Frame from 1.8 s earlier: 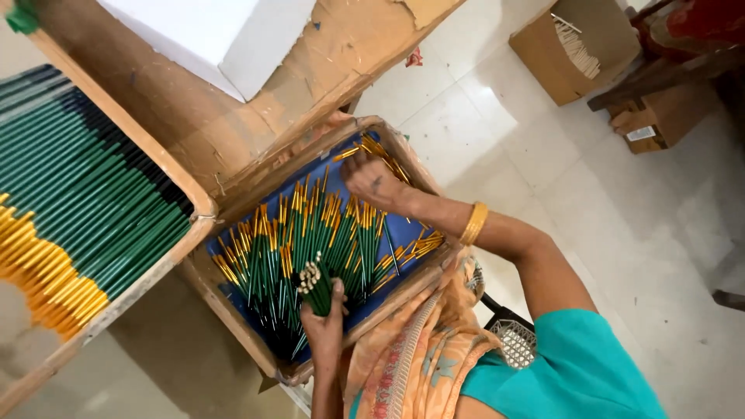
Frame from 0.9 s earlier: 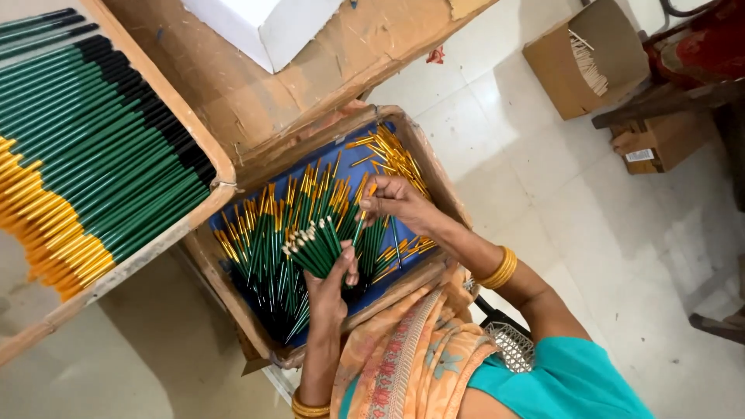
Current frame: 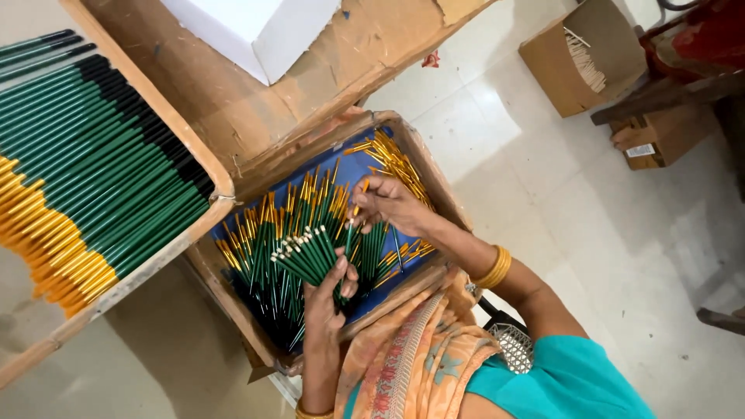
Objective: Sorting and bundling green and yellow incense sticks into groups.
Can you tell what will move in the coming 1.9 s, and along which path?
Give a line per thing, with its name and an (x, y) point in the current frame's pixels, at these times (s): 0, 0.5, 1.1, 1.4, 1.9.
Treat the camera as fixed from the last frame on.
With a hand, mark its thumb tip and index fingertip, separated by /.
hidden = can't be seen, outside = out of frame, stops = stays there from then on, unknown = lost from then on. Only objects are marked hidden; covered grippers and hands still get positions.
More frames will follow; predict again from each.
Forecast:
bundle of green sticks: (311, 258) (344, 267) (313, 258) (320, 242) (321, 245)
left hand: (343, 262)/(341, 250) (348, 264)/(343, 259) (345, 260)/(338, 250) (353, 246)/(352, 236) (353, 247)/(352, 239)
right hand: (360, 195)/(356, 199) (353, 211)/(356, 216) (378, 156)/(371, 142) (374, 187)/(370, 181) (371, 198)/(371, 203)

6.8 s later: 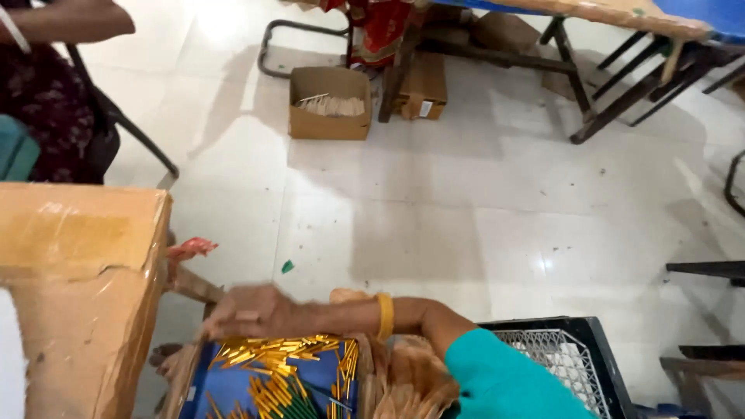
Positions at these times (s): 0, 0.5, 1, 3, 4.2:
right hand: (218, 328)/(212, 318) (241, 372)/(235, 371) (249, 391)/(247, 390) (229, 363)/(219, 357) (225, 372)/(212, 369)

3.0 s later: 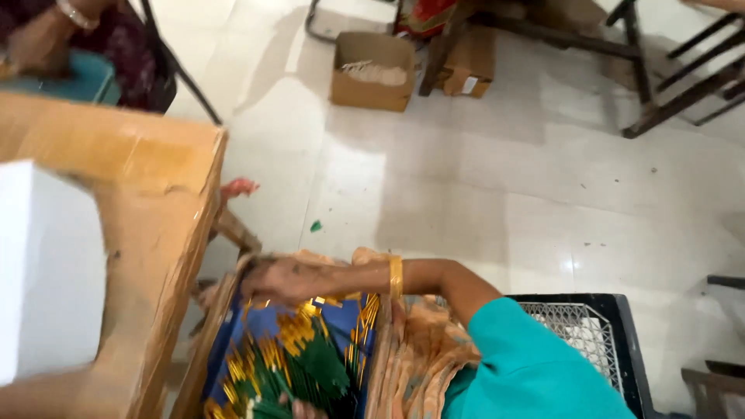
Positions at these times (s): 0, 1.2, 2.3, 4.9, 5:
bundle of green sticks: hidden outside (264, 414) hidden (270, 405)
right hand: (254, 304)/(246, 297) (246, 313)/(234, 308) (256, 334)/(261, 337) (267, 301)/(253, 291) (262, 302)/(248, 292)

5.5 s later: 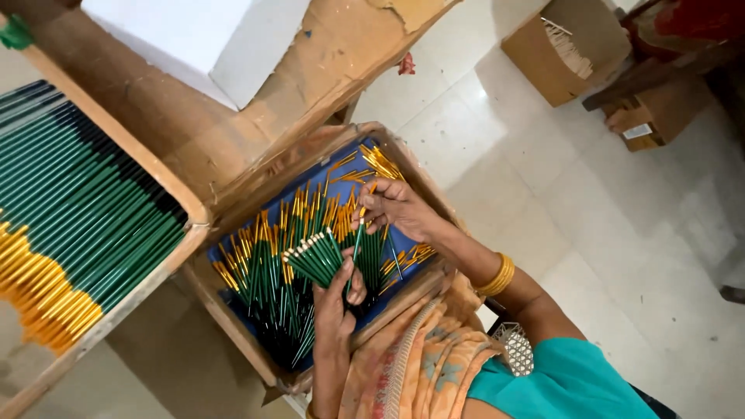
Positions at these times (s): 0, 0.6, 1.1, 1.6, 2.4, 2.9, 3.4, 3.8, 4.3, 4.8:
bundle of green sticks: (317, 261) (320, 270) (346, 279) (308, 291) (328, 283) (309, 303) (302, 282) (307, 288) (308, 296) (302, 284)
gold metal tip: (367, 201) (368, 207) (354, 216) hidden hidden hidden hidden hidden hidden hidden
left hand: (349, 262)/(352, 251) (358, 264)/(353, 253) (349, 277)/(341, 264) (332, 287)/(325, 272) (346, 280)/(342, 271) (326, 302)/(323, 290) (334, 279)/(334, 266) (340, 276)/(337, 265) (325, 291)/(321, 285) (335, 280)/(333, 268)
right hand: (366, 197)/(362, 201) (366, 205)/(366, 210) (353, 222)/(361, 232) (344, 189)/(335, 177) (346, 221)/(353, 224) (339, 182)/(334, 168) (344, 212)/(342, 216) (340, 223)/(344, 228) (341, 177)/(330, 163) (339, 213)/(337, 216)

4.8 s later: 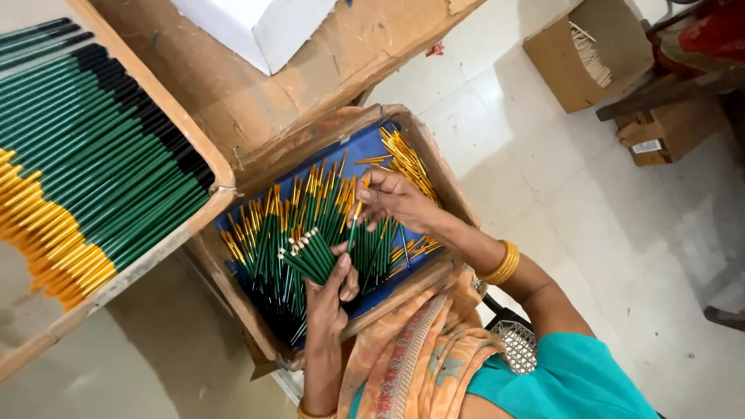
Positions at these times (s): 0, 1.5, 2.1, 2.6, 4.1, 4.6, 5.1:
bundle of green sticks: (312, 257) (317, 259) (312, 274) (317, 262) hidden hidden hidden
left hand: (346, 259)/(345, 247) (351, 262)/(354, 252) (332, 276)/(329, 261) (350, 264)/(354, 253) unknown
right hand: (363, 192)/(360, 195) (366, 207)/(366, 208) (379, 162)/(369, 145) (368, 200)/(367, 200) (400, 162)/(398, 155) (406, 162)/(404, 154) (397, 182)/(391, 179)

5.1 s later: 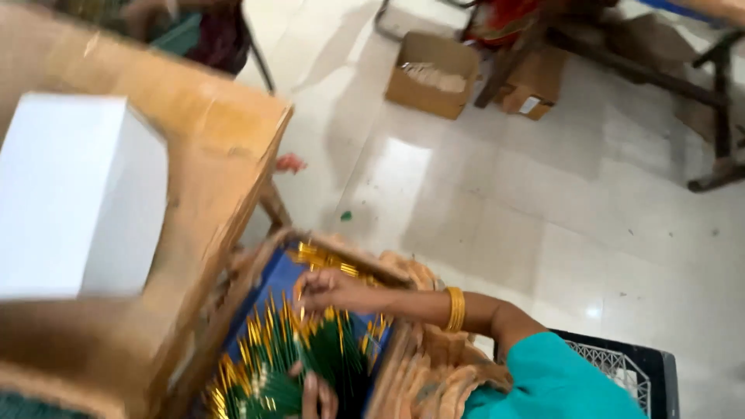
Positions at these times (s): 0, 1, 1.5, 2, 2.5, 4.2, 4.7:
bundle of green sticks: hidden (302, 410) (338, 347) (295, 399) (272, 410) hidden hidden
right hand: (300, 301)/(296, 300) (302, 321)/(303, 321) (323, 285)/(315, 281) (312, 287)/(299, 283) (286, 296)/(284, 289) (361, 246)/(339, 247) (330, 263)/(323, 263)

